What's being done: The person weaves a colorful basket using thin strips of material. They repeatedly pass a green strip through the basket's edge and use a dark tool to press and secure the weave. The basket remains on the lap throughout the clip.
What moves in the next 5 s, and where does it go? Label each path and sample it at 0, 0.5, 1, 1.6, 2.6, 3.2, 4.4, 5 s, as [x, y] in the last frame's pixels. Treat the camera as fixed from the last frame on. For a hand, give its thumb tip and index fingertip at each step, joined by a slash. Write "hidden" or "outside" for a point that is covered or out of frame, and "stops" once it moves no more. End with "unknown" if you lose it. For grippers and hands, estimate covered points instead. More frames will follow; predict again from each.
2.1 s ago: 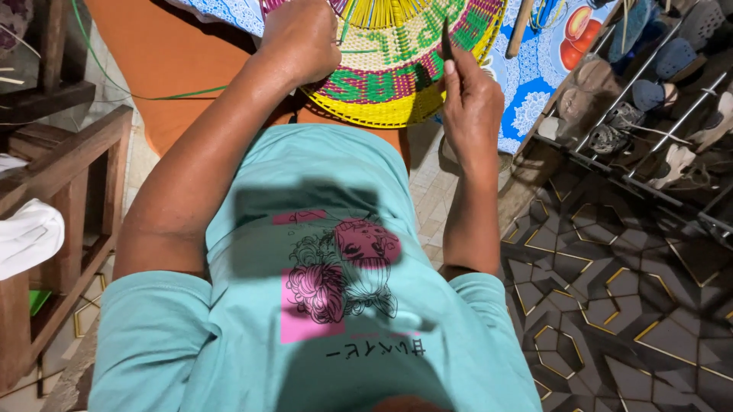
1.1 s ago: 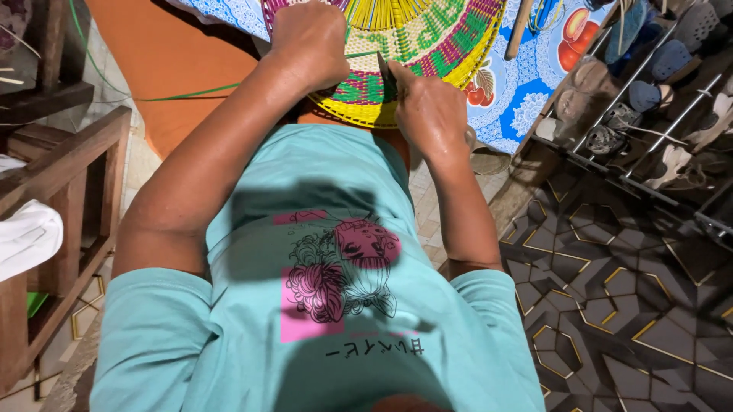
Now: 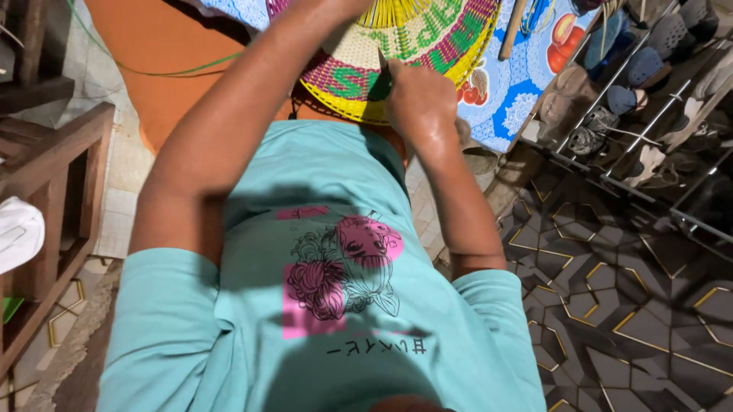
dark knife: [386, 71] [424, 45] [446, 38] [456, 28] [430, 30] [431, 23] [420, 20] [426, 22]
long thin green strip: [212, 64] [213, 94] [212, 97] [211, 97] [201, 93] [209, 86] [336, 115] [291, 43]
left hand: [380, 4]/[369, 12] [387, 76]/[368, 93] [357, 57]/[363, 56] [357, 58]/[362, 58] [352, 43]/[357, 46] [321, 46]/[332, 44] [319, 15]/[315, 22] [232, 43]/[219, 54]
right hand: [409, 84]/[391, 70] [403, 62]/[424, 81] [437, 45]/[455, 64] [441, 38]/[454, 55] [404, 49]/[429, 54] [419, 36]/[427, 44] [407, 38]/[426, 42] [412, 50]/[429, 45]

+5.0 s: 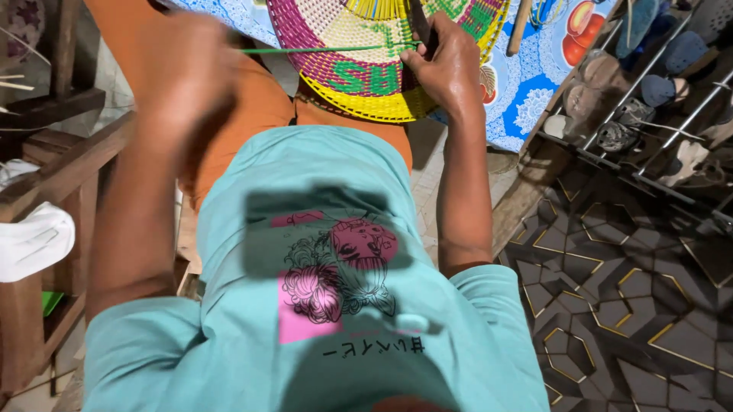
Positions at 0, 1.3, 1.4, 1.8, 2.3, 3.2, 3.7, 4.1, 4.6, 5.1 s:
dark knife: [420, 23] [415, 22] [419, 18] [417, 21] [422, 23] [424, 27] [422, 24] [424, 25] [452, 24] [434, 56]
long thin green strip: [286, 50] [216, 81] [241, 76] [337, 56] [296, 66] [221, 85] [217, 74] [202, 95] stops
left hand: [228, 54]/[216, 65] [370, 54]/[344, 42] [370, 53]/[358, 44] [283, 57]/[278, 58] [359, 43]/[346, 40] [355, 48]/[338, 45] [354, 51]/[329, 42] [339, 42]/[330, 43] [317, 43]/[316, 28] [318, 45]/[317, 28]
right hand: [407, 52]/[424, 46] [404, 38]/[429, 46] [405, 39]/[430, 48] [397, 47]/[427, 51] [409, 38]/[428, 44] [411, 43]/[424, 45] [413, 40]/[428, 47] [414, 36]/[425, 44] [444, 37]/[443, 56] [443, 74]/[433, 41]

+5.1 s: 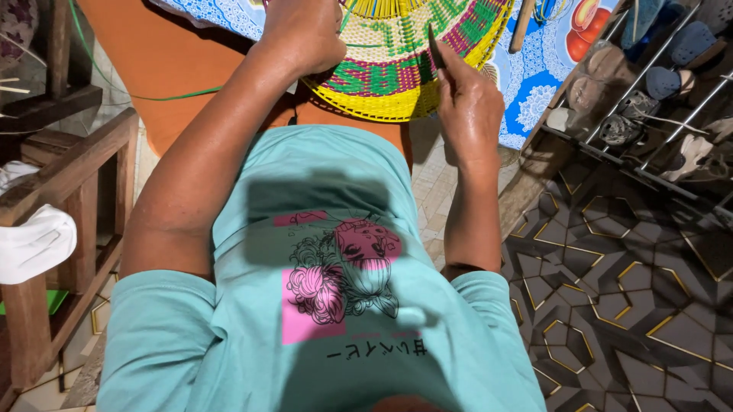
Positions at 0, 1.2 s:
dark knife: [436, 55] [388, 68]
left hand: [317, 44]/[316, 26] [340, 47]/[337, 49]
right hand: [446, 74]/[436, 40] [411, 83]/[398, 78]

